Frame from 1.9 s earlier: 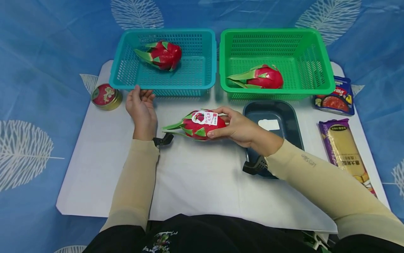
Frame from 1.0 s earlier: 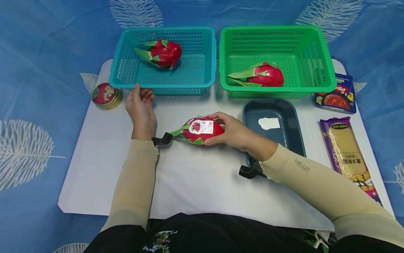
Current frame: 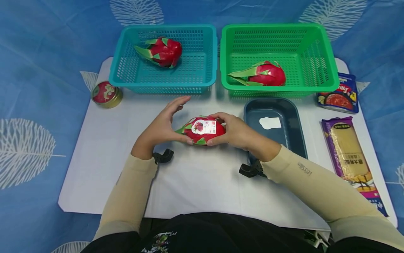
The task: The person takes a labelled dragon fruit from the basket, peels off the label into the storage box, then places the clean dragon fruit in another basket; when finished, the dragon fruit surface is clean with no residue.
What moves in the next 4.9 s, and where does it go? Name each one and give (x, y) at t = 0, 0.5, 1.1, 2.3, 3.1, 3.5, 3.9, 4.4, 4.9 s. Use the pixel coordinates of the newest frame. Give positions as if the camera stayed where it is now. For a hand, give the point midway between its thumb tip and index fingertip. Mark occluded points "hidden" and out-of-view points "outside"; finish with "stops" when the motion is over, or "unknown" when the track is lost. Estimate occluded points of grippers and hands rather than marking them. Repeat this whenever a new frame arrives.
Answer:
white and red fruit label: (204, 127) (206, 130) (207, 130) (206, 133) (236, 137) (270, 145) (265, 144) (267, 135) (270, 139)
left hand: (192, 118) (200, 132) stops
right hand: (209, 129) (210, 131) (218, 127) (203, 128) (246, 134) (277, 136) (270, 138) (274, 131) (275, 133)

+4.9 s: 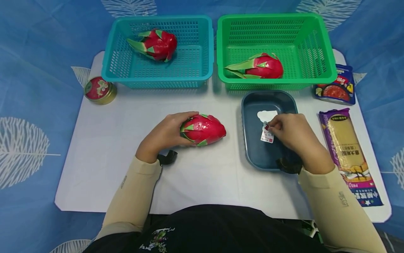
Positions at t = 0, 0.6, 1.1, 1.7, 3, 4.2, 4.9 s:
red dragon fruit: (204, 130) (204, 130) (204, 130) (204, 130) (204, 129) (220, 82) (259, 26)
left hand: (198, 130) (199, 130) (199, 130) (199, 129) (200, 129) (210, 83) (250, 28)
right hand: (273, 127) (270, 128) (248, 129) (268, 103) (313, 82) stops

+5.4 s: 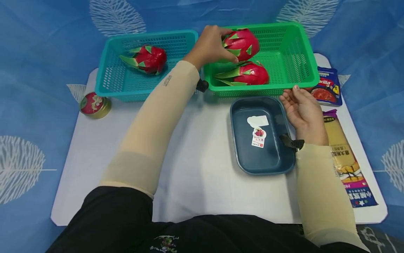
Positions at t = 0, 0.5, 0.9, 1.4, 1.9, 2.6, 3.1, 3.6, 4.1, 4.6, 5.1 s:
red dragon fruit: (241, 45) (247, 39) (241, 53) (246, 52) (246, 53) (245, 53) stops
left hand: (238, 43) (244, 39) (241, 53) (244, 53) (240, 55) (239, 53) (231, 53) (209, 56) (186, 68) (141, 78) (124, 95)

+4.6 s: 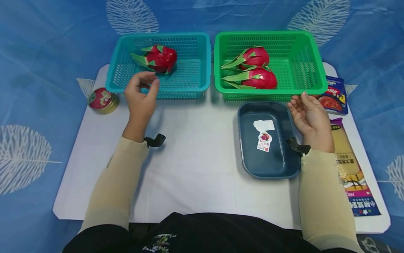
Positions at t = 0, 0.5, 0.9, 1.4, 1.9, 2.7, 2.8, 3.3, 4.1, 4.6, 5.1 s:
red dragon fruit: (160, 59) (160, 59) (160, 59) (160, 59) (160, 59) (159, 59) (159, 59) (165, 56) (165, 53) (188, 55) (211, 91)
white and red fruit label: hidden hidden hidden hidden hidden hidden hidden hidden (158, 37) (181, 38) (204, 79)
left hand: (156, 76) (135, 92) stops
right hand: (305, 94) (305, 93) (315, 91) (232, 55) (172, 42) (161, 52) (160, 51) (167, 49) (167, 45) (194, 49) (218, 85)

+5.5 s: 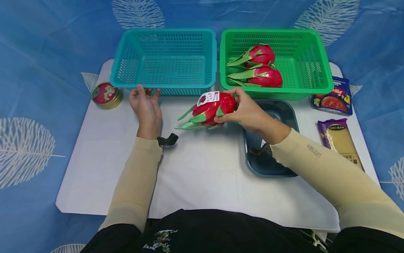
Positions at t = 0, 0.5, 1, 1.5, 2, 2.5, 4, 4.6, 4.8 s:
red dragon fruit: (214, 109) (205, 119) (203, 126) (205, 130) (205, 129) (205, 129) (203, 132) (204, 133) (205, 130)
white and red fruit label: (208, 98) (198, 110) (200, 121) (202, 127) (202, 127) (202, 127) (201, 128) (198, 125) (211, 124)
left hand: (138, 85) (138, 87) (138, 85) (140, 85) (179, 99) (202, 129) stops
right hand: (222, 104) (211, 115) (211, 125) (213, 130) (213, 130) (214, 130) (197, 118) (197, 121) (221, 123)

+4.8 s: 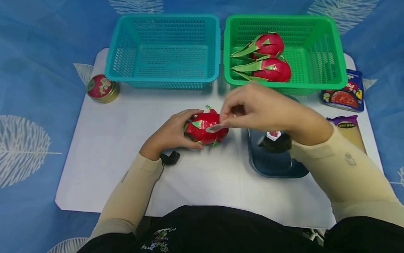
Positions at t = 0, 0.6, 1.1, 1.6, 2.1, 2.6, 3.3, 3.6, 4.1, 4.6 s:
red dragon fruit: (207, 128) (210, 128) (210, 128) (210, 128) (210, 128) (210, 129) (212, 128) (213, 128) (218, 128) (257, 79)
white and red fruit label: (216, 128) (271, 159) (267, 151) stops
left hand: (205, 129) (205, 129) (206, 129) (206, 130) (207, 130) (207, 129) (209, 130) (210, 129) (214, 128) (252, 80)
right hand: (226, 127) (275, 154) (272, 145) (272, 139) (279, 119) (317, 89) (323, 84) stops

